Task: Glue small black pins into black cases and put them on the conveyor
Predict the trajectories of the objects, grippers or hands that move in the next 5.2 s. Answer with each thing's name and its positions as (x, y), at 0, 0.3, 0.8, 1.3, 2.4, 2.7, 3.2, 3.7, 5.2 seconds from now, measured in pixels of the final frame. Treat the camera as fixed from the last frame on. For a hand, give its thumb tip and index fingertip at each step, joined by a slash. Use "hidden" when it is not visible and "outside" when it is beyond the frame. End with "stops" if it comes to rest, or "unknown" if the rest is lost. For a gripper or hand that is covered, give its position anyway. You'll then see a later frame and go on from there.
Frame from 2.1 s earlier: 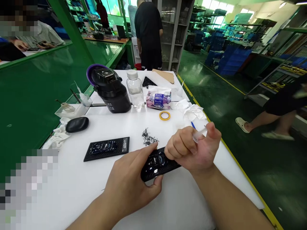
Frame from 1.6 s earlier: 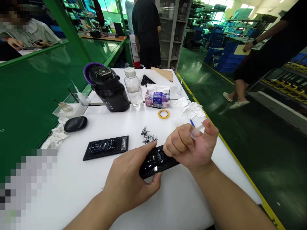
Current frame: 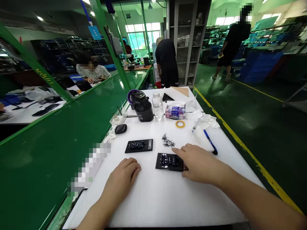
black case with label: (171, 162) (160, 161) (166, 162) (166, 162) (166, 162) (162, 160) (143, 176) (145, 176) (141, 175)
small black pin: hidden hidden (168, 143) (169, 143) (169, 143) (149, 143) (141, 174) (142, 175) hidden
left hand: (139, 167)/(140, 172) (151, 142)/(153, 144) (163, 143)/(168, 138) (165, 144)/(169, 139) (165, 143)/(167, 144) (145, 143)/(147, 143) (138, 176)/(142, 175) (138, 176)/(141, 178) (137, 181)/(141, 175)
right hand: (185, 174)/(174, 153) (174, 173)/(164, 151) (171, 147)/(170, 148) (169, 146)/(170, 149) (170, 141)/(169, 145) (177, 172)/(170, 151) (155, 189)/(148, 173) (156, 190)/(145, 176) (156, 187)/(145, 176)

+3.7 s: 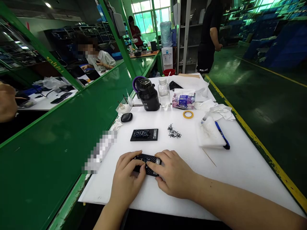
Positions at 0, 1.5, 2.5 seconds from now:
left hand: (141, 164)/(144, 166) (140, 168)/(144, 163) (140, 167)/(143, 158)

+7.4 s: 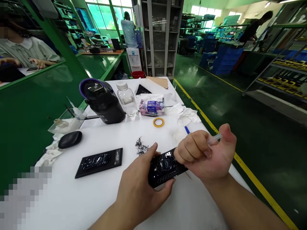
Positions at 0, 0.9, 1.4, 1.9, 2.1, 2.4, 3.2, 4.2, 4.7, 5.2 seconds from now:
black case with label: (166, 167) (166, 167) (167, 167) (164, 164) (160, 167) (155, 177) (147, 183) stops
glue syringe: (213, 139) (209, 141) (209, 141) (198, 157) (210, 122) (186, 125) (184, 127) stops
left hand: (166, 176)/(157, 146) (167, 175)/(159, 148) (167, 175)/(161, 148) (164, 171)/(159, 147) (154, 173)/(157, 143) (148, 182)/(160, 147) (137, 154)/(138, 154) (142, 154)/(144, 155) (148, 160)/(150, 160) (148, 157)/(148, 165)
right hand: (232, 119)/(212, 154) (223, 121)/(208, 154) (219, 121)/(208, 154) (218, 142)/(197, 169) (210, 120)/(200, 130) (186, 116)/(185, 123) (161, 194)/(155, 168) (156, 157)/(150, 157) (155, 161)/(152, 165) (155, 161)/(151, 165)

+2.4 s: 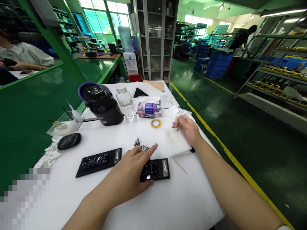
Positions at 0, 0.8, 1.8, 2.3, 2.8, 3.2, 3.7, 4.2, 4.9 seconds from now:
black case with label: (153, 170) (147, 175) (147, 175) (147, 175) (147, 175) (147, 175) (147, 175) (147, 175) (140, 174)
small black pin: hidden hidden (147, 151) (150, 155) (150, 154) (149, 155) (149, 156) (149, 154) (112, 138)
left hand: (147, 178)/(158, 145) (137, 153)/(137, 153) (142, 151)/(143, 153) (147, 156)/(149, 156) (147, 154)/(147, 161) (147, 155)/(146, 161) (144, 157)/(149, 157) (145, 155)/(147, 156) (106, 143)/(107, 143)
right hand: (181, 116)/(180, 123) (159, 188)/(153, 164) (154, 154)/(149, 154) (153, 157)/(150, 161) (153, 157)/(149, 161) (149, 159)/(149, 162) (151, 156)/(149, 159) (151, 156)/(151, 159) (158, 186)/(146, 159)

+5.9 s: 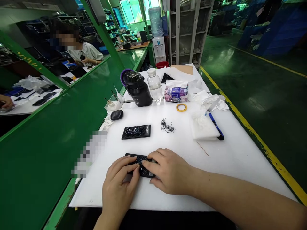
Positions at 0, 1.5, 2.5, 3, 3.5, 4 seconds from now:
left hand: (136, 167)/(139, 166) (138, 161)/(128, 148) (138, 161)/(130, 146) (136, 160)/(132, 144) (138, 161)/(134, 146) (131, 173)/(139, 151)
right hand: (150, 182)/(143, 165) (152, 179)/(142, 166) stops

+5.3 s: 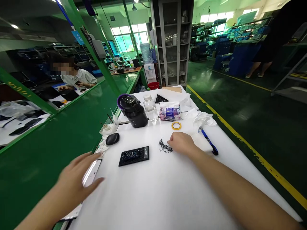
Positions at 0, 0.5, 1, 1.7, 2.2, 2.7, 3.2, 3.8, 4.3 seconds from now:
black case with label: (134, 156) (155, 177) (157, 175) (157, 175) (157, 175) (157, 175) (157, 175) (157, 175) (154, 178)
small black pin: hidden (165, 142) (159, 148) (154, 148) (156, 153) (156, 152) (157, 151) (157, 153) hidden
left hand: (111, 171)/(112, 150) (145, 186)/(155, 159) (157, 151)/(159, 150) (148, 149)/(150, 149) (153, 153)/(154, 154) (154, 152)/(154, 159) (151, 152)/(153, 151) (154, 155)/(158, 154) unknown
right hand: (170, 141)/(172, 143) (168, 142)/(167, 143) (160, 150)/(159, 147) (156, 150)/(155, 152) (159, 154)/(157, 157) (160, 155)/(157, 160) (159, 151)/(160, 153) (158, 154)/(158, 156) (170, 195)/(164, 180)

